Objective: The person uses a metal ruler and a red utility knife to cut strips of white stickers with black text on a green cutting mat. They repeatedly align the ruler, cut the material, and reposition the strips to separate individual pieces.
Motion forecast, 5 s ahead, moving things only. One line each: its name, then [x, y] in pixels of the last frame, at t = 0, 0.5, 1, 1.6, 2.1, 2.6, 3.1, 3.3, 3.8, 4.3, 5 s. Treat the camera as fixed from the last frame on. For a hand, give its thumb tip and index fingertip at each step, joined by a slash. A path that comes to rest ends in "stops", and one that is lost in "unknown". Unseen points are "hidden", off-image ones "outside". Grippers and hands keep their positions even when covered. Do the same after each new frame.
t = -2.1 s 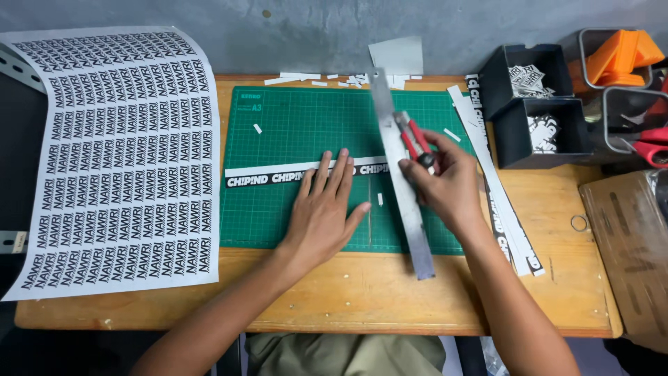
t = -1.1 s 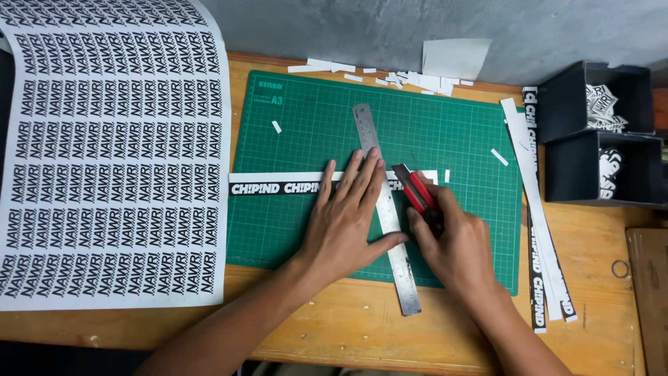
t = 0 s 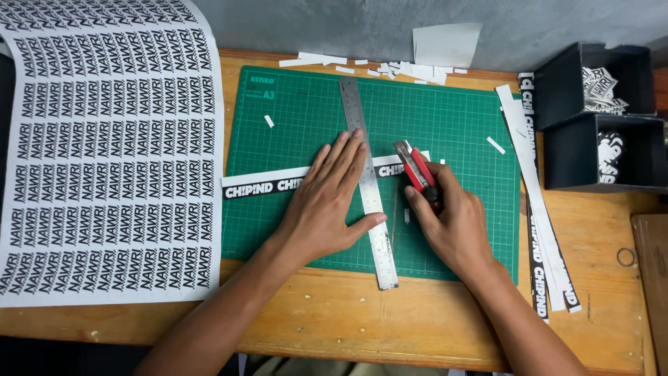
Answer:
red utility knife: [417, 172] [420, 172] [425, 174] [422, 177] [422, 178] [422, 179] [421, 179] [420, 179] [422, 178] [446, 168] [452, 162]
right hand: [407, 192]/[418, 172] [411, 193]/[421, 173] [416, 194]/[425, 173] [412, 196]/[422, 176] [411, 196]/[421, 176] [411, 196]/[421, 176] [412, 194]/[421, 175] [412, 194]/[421, 176] [411, 194]/[419, 174] [429, 185]/[437, 166] [433, 174]/[443, 154]

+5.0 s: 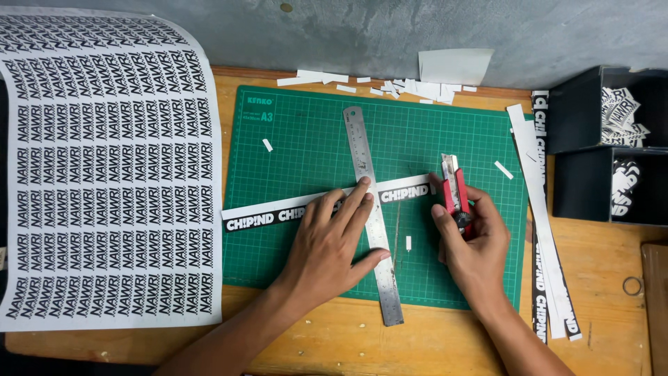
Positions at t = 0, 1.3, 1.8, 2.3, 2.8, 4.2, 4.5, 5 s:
red utility knife: [456, 193] [455, 168] [454, 164] [453, 165] [452, 166] [459, 166] [414, 210] [394, 213]
right hand: [436, 206]/[447, 184] [426, 188]/[467, 149] [425, 183]/[465, 146] [426, 182]/[466, 145] [423, 184]/[465, 146] [434, 183]/[471, 145] [415, 234]/[420, 183] [396, 242]/[390, 189]

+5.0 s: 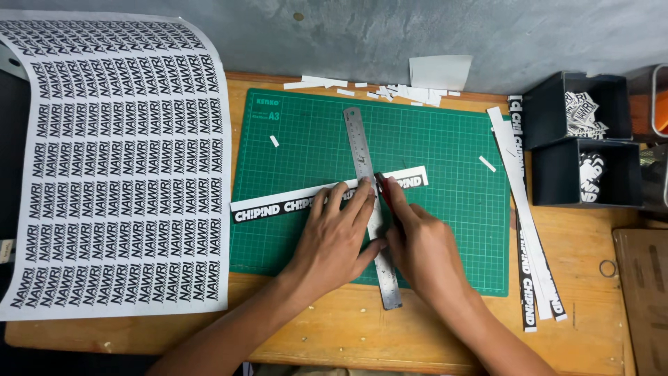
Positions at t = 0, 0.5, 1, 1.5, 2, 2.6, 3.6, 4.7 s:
metal ruler: [372, 207] [371, 207] [370, 213] [371, 212] [368, 211] [369, 213] [383, 213] [365, 219]
red utility knife: [391, 203] [408, 230] [427, 171] [417, 177] [431, 174] [382, 202] [370, 209] [400, 190]
long CHIPIND sticker strip: [330, 196] [327, 197] [328, 196] [302, 202] [302, 199] [299, 201] [342, 201] [344, 203]
single CHIPIND sticker: hidden hidden hidden [402, 186] [427, 169] [433, 169] stops
left hand: [382, 245]/[371, 194] [385, 244]/[371, 196] [385, 248]/[369, 199] [383, 247]/[377, 195] [377, 240]/[348, 180] [338, 209]/[315, 153] [337, 199]/[317, 143] [373, 228]/[363, 164]
right hand: [394, 230]/[387, 180] [411, 258]/[405, 210] [418, 190]/[432, 157] [411, 200]/[420, 164] [425, 197]/[438, 165] [377, 223]/[381, 186] [369, 231]/[372, 195] [394, 214]/[406, 178]

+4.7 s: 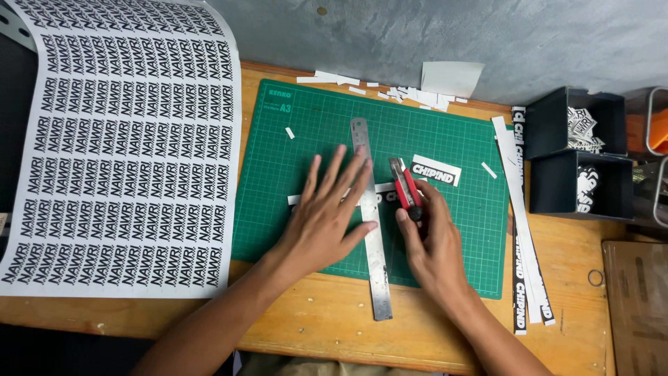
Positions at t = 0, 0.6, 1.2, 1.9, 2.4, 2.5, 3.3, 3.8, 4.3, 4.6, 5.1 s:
metal ruler: [371, 216] [372, 212] [371, 207] [372, 205] [373, 204] [373, 204] stops
red utility knife: [406, 190] [402, 193] [418, 182] [425, 180] [424, 180] [424, 180] [425, 180] [436, 177] stops
left hand: [378, 226]/[372, 162] [386, 236]/[373, 175] [386, 232]/[373, 169] [383, 230]/[372, 169] [382, 228]/[373, 169] [381, 228]/[373, 170] [386, 226]/[375, 185] [390, 237]/[380, 191] [390, 245]/[380, 194] stops
right hand: [399, 212]/[413, 179] [397, 216]/[405, 187] [411, 202]/[420, 175] [417, 200]/[428, 173] [417, 201]/[428, 174] [417, 201]/[429, 174] [420, 201]/[429, 174] [429, 197]/[436, 171] stops

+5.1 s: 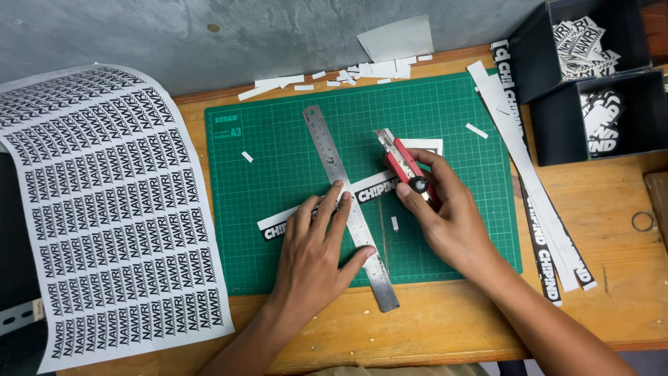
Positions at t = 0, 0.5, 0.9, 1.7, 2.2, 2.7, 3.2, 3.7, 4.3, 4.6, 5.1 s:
red utility knife: [404, 163] [403, 163] [404, 164] [403, 163] [382, 201] [370, 213] [365, 209] [376, 241] [401, 176] [416, 163] [419, 161]
left hand: [374, 246]/[349, 197] [376, 248]/[350, 198] [375, 246]/[349, 198] [374, 245]/[350, 202] [372, 250]/[348, 203] [367, 252]/[347, 209] [367, 252]/[347, 214] [369, 248]/[347, 207] [367, 254]/[343, 210] [368, 254]/[347, 211] [367, 253]/[349, 209]
right hand: [400, 186]/[402, 155] [399, 186]/[401, 155] [399, 187]/[401, 155] [398, 186]/[400, 154] [390, 229]/[376, 177] [378, 240]/[362, 186] [378, 241]/[360, 188] [388, 266]/[371, 214] [397, 207]/[408, 174] [397, 193]/[419, 160] [406, 183]/[425, 160]

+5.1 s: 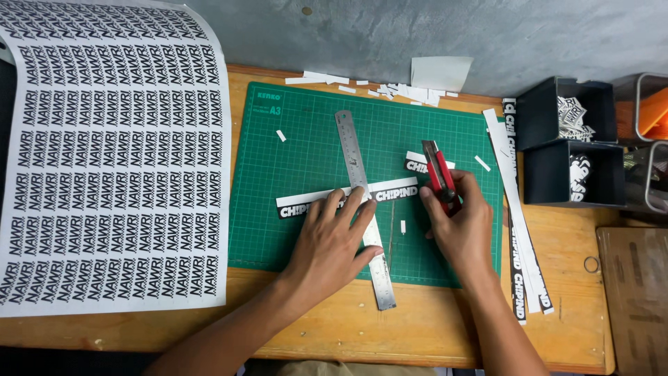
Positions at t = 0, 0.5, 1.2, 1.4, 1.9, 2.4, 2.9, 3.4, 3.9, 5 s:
red utility knife: [440, 175] [431, 175] [444, 168] [446, 168] [440, 169] [412, 209] [395, 227] [389, 228] [393, 233] [436, 182]
long CHIPIND sticker strip: [348, 197] [348, 196] [349, 196] [342, 199] [342, 199] [342, 200] [336, 203] [328, 204] [325, 203] [354, 203]
single CHIPIND sticker: hidden hidden hidden [400, 189] [399, 188] [397, 189] [397, 189] [397, 189] [397, 189] [410, 176]
left hand: [379, 248]/[372, 204] [379, 248]/[372, 202] [377, 250]/[370, 199] [379, 250]/[370, 200] [376, 248]/[367, 198] [380, 248]/[369, 194] [379, 247]/[369, 194] [376, 245]/[370, 196] [379, 247]/[368, 197] [339, 198]/[338, 148]
right hand: [426, 192]/[444, 177] [409, 196]/[427, 179] [414, 193]/[435, 174] [416, 191]/[438, 172] [423, 190]/[441, 170] [410, 233]/[417, 187] [395, 250]/[394, 205] [387, 256]/[386, 211] [391, 257]/[391, 211] [428, 201]/[439, 172]

